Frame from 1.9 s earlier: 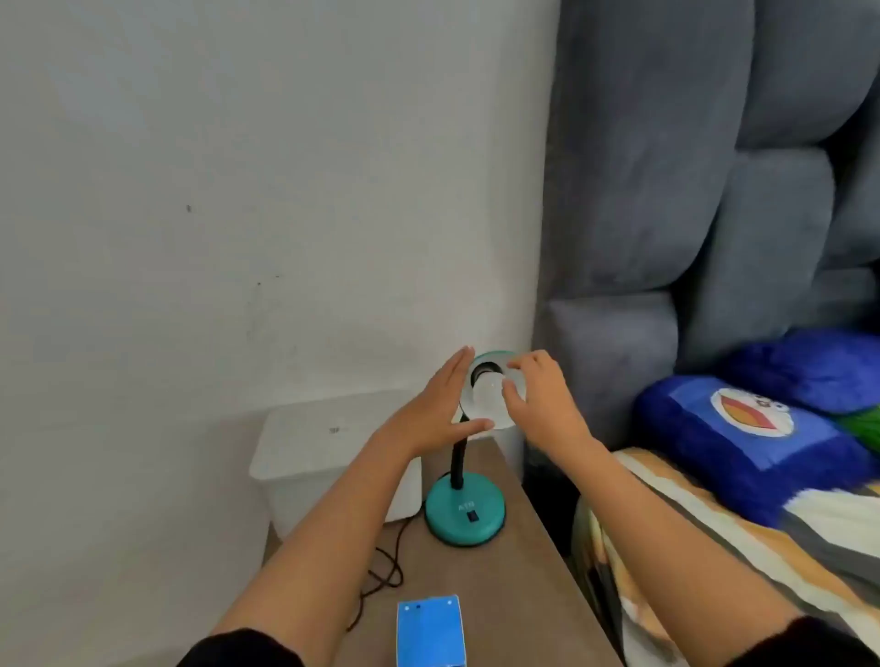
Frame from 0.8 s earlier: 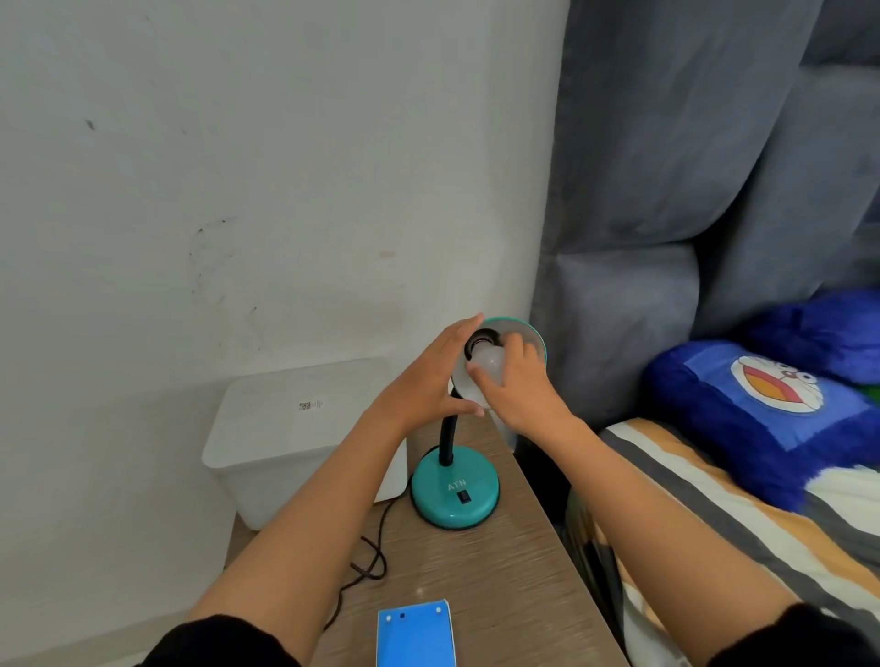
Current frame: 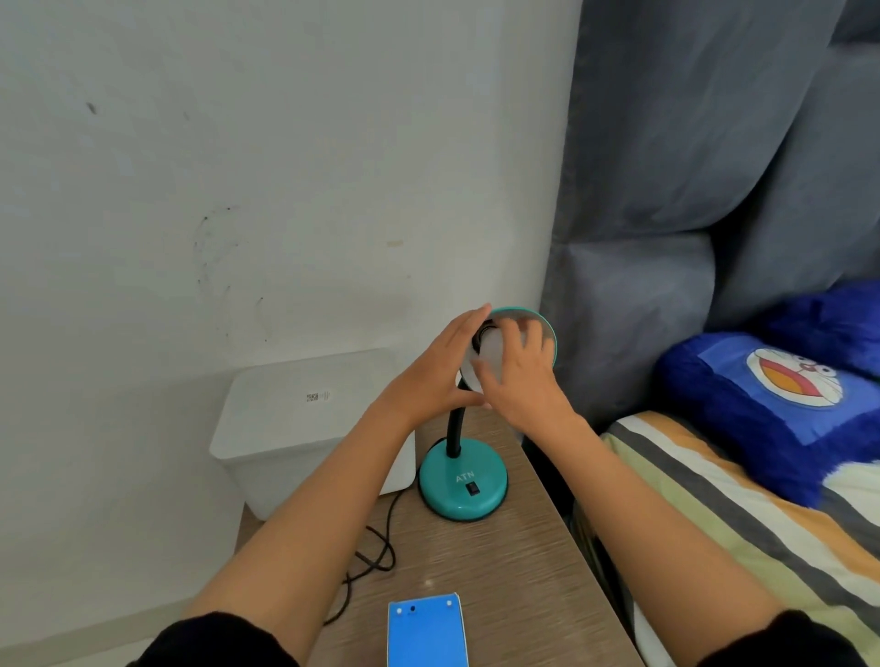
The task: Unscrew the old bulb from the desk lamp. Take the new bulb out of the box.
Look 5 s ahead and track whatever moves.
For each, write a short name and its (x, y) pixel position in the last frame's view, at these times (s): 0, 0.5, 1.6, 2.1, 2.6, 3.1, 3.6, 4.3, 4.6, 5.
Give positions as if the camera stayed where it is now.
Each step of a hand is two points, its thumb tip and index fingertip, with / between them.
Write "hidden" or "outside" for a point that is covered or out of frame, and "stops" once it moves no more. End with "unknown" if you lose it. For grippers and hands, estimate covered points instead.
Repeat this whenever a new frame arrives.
white light bulb: (494, 352) (492, 348) (488, 351) (494, 351) (495, 351) (495, 351) (528, 389) (515, 648) (504, 640) outside
blue and white bulb carton: (426, 634) (426, 634) (426, 634) (426, 634) (426, 634) (426, 634) (426, 634) (435, 652) stops
left hand: (495, 397)/(486, 305) (494, 399)/(482, 304) (494, 397)/(485, 305) (493, 398)/(484, 305) (494, 396)/(485, 304) (494, 397)/(482, 303) (480, 420)/(437, 342) (457, 664)/(432, 584) outside/(432, 585) outside/(420, 593)
right hand: (477, 357)/(495, 316) (477, 346)/(489, 317) (495, 396)/(484, 345) (483, 365)/(505, 325) (482, 361)/(499, 319) (500, 370)/(491, 322) (506, 397)/(520, 351) (492, 621)/(513, 574) (482, 612)/(509, 563) (455, 640)/(451, 591)

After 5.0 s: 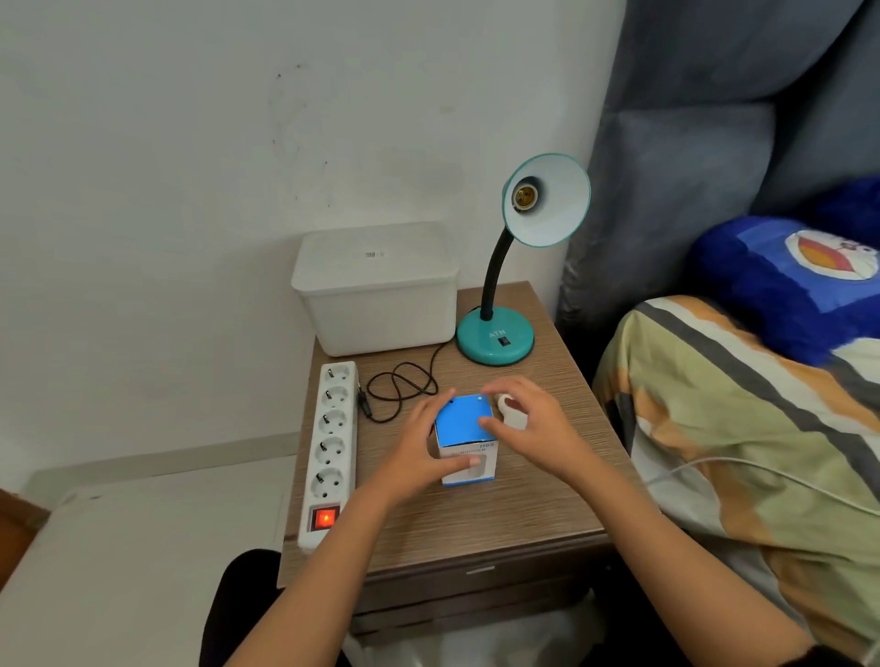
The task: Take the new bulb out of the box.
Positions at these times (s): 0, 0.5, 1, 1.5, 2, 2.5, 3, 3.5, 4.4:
white light bulb: hidden hidden hidden (462, 420) (457, 421) (466, 413) (488, 402) (529, 397) (511, 385)
left hand: (481, 458)/(457, 388) (475, 460)/(459, 388) (475, 460)/(453, 378) (476, 461)/(432, 373) (474, 462)/(432, 375) (475, 460)/(433, 372) (477, 459)/(433, 372) (476, 458)/(439, 371) (479, 455)/(443, 385)
right hand: (482, 414)/(481, 385) (470, 432)/(458, 398) (477, 420)/(466, 404) (468, 344)/(467, 335) (449, 432)/(457, 407) (452, 427)/(458, 394) (470, 420)/(482, 387) (501, 396)/(511, 398) (487, 371)/(490, 370)

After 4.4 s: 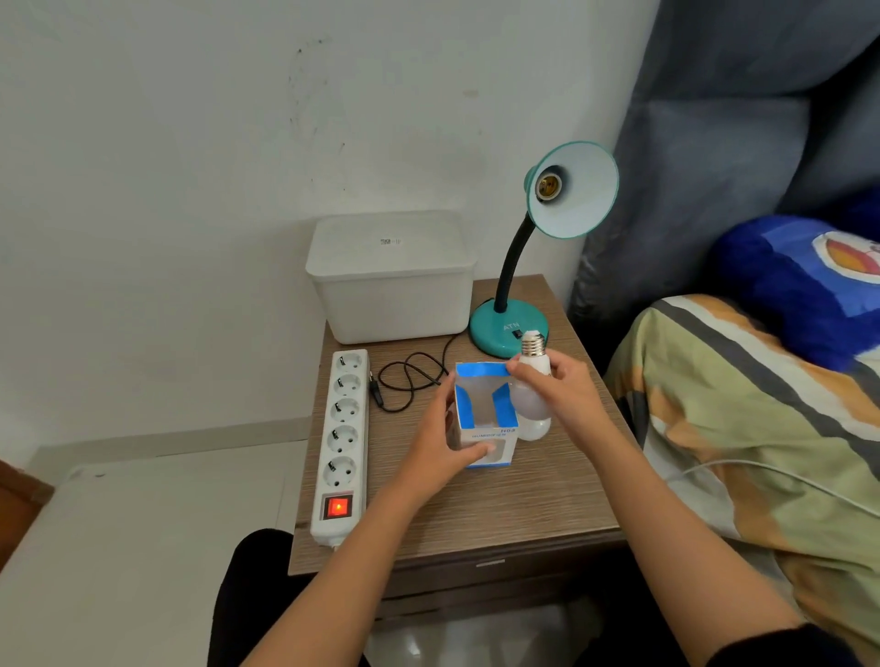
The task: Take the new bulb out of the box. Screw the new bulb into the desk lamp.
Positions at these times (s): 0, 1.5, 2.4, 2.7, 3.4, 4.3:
white light bulb: (531, 380) (526, 406) (567, 330) (586, 209) (562, 197) (564, 189)
left hand: (493, 449)/(458, 376) (472, 415)/(469, 392) (503, 350)/(497, 309) (550, 249)/(532, 166) (562, 228)/(552, 145) (555, 231)/(546, 150)
right hand: (506, 364)/(509, 363) (499, 412)/(508, 394) (550, 318)/(575, 303) (569, 204)/(583, 193) (558, 194)/(572, 183) (547, 199)/(567, 171)

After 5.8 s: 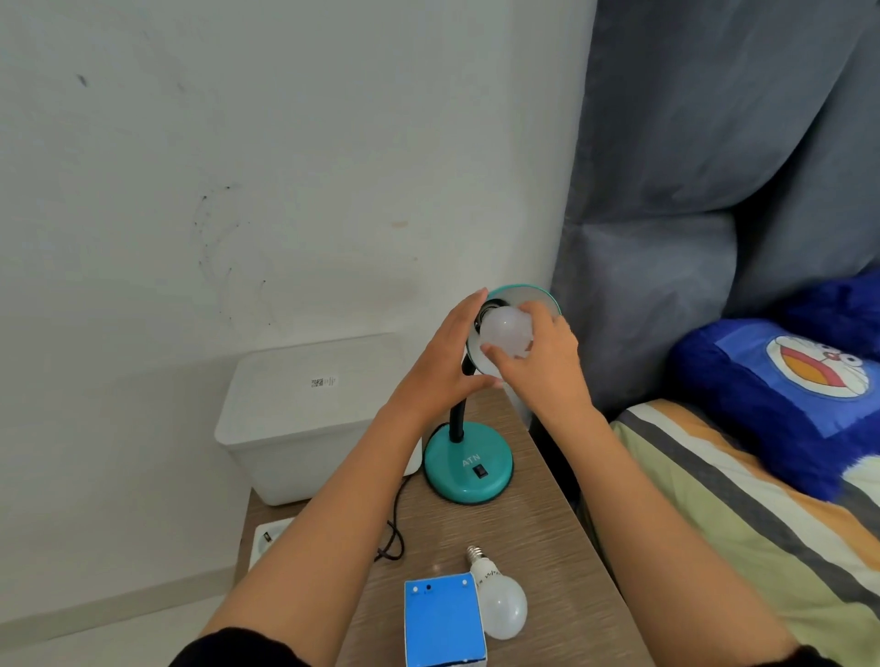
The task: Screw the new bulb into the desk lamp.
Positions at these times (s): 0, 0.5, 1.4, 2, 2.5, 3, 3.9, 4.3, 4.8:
right hand: (485, 337)/(518, 306) (485, 335)/(521, 306) (480, 345)/(516, 307) (509, 314)/(527, 310) (484, 336)/(522, 298) (502, 319)/(522, 302) (481, 333)/(524, 319) (482, 335)/(517, 311) (489, 333)/(524, 305)

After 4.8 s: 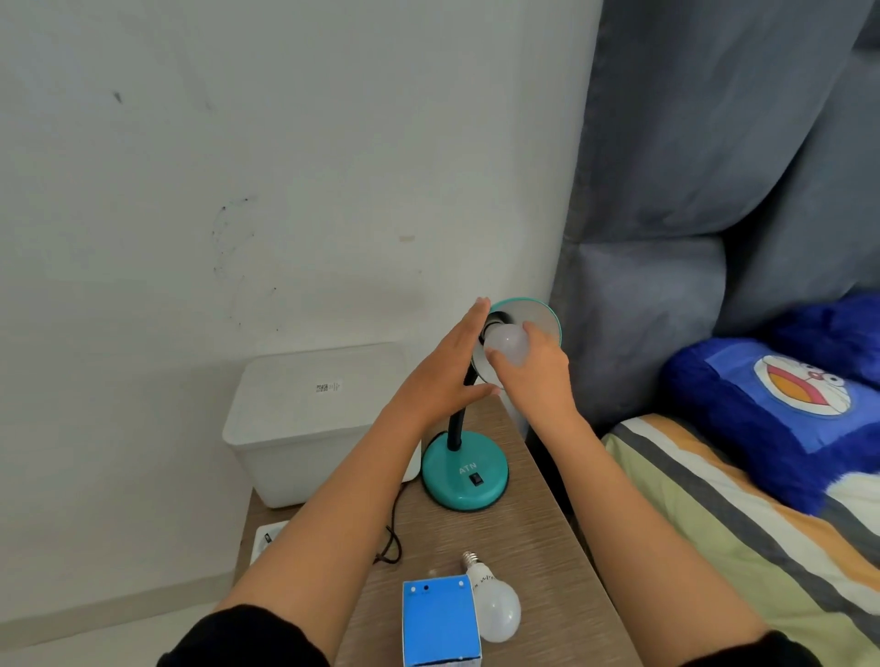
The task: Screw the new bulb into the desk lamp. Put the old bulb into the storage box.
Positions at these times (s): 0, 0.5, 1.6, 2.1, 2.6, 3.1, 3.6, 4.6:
white light bulb: (494, 602) (494, 602) (494, 602) (494, 602) (494, 602) (494, 602) (494, 602) (498, 578)
white storage box lid: (327, 388) (327, 388) (327, 368) (342, 431) outside outside outside (456, 643)
left hand: (505, 387)/(484, 299) (383, 367)/(357, 323) (264, 376)/(223, 354) (242, 491)/(169, 440) outside outside outside (395, 630)/(370, 609)
right hand: (490, 344)/(523, 318) (416, 352)/(435, 307) (374, 366)/(402, 350) (417, 460)/(449, 443) outside outside outside (497, 589)/(513, 546)

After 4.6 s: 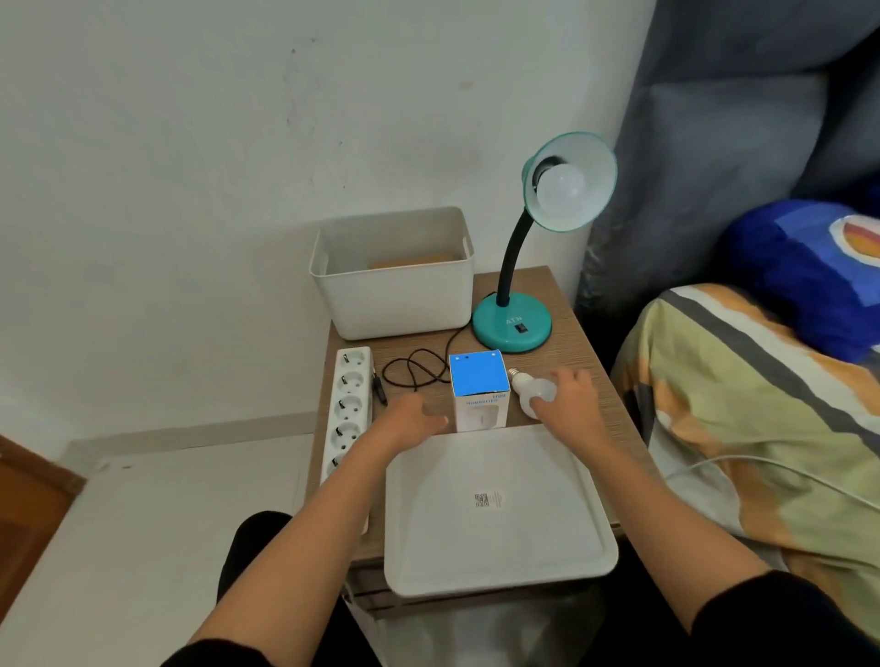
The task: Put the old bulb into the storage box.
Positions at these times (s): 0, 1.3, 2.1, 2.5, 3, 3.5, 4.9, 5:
white light bulb: (533, 393) (446, 217) (417, 252) (421, 255) (421, 255) (421, 255) hidden hidden
white storage box lid: (495, 506) (495, 506) (495, 506) (495, 506) (495, 506) (493, 500) (401, 274) (396, 265)
left hand: (447, 416)/(427, 407) (379, 230)/(373, 229) (376, 255)/(370, 255) (373, 252)/(363, 249) (431, 475)/(403, 439) (438, 513)/(387, 479) (338, 296)/(298, 262) (337, 280)/(297, 248)
right hand: (532, 397)/(549, 371) (436, 219)/(455, 202) (416, 244)/(431, 238) (447, 227)/(460, 233) (547, 427)/(551, 443) (556, 488)/(584, 462) (462, 263)/(493, 227) (453, 256)/(482, 224)

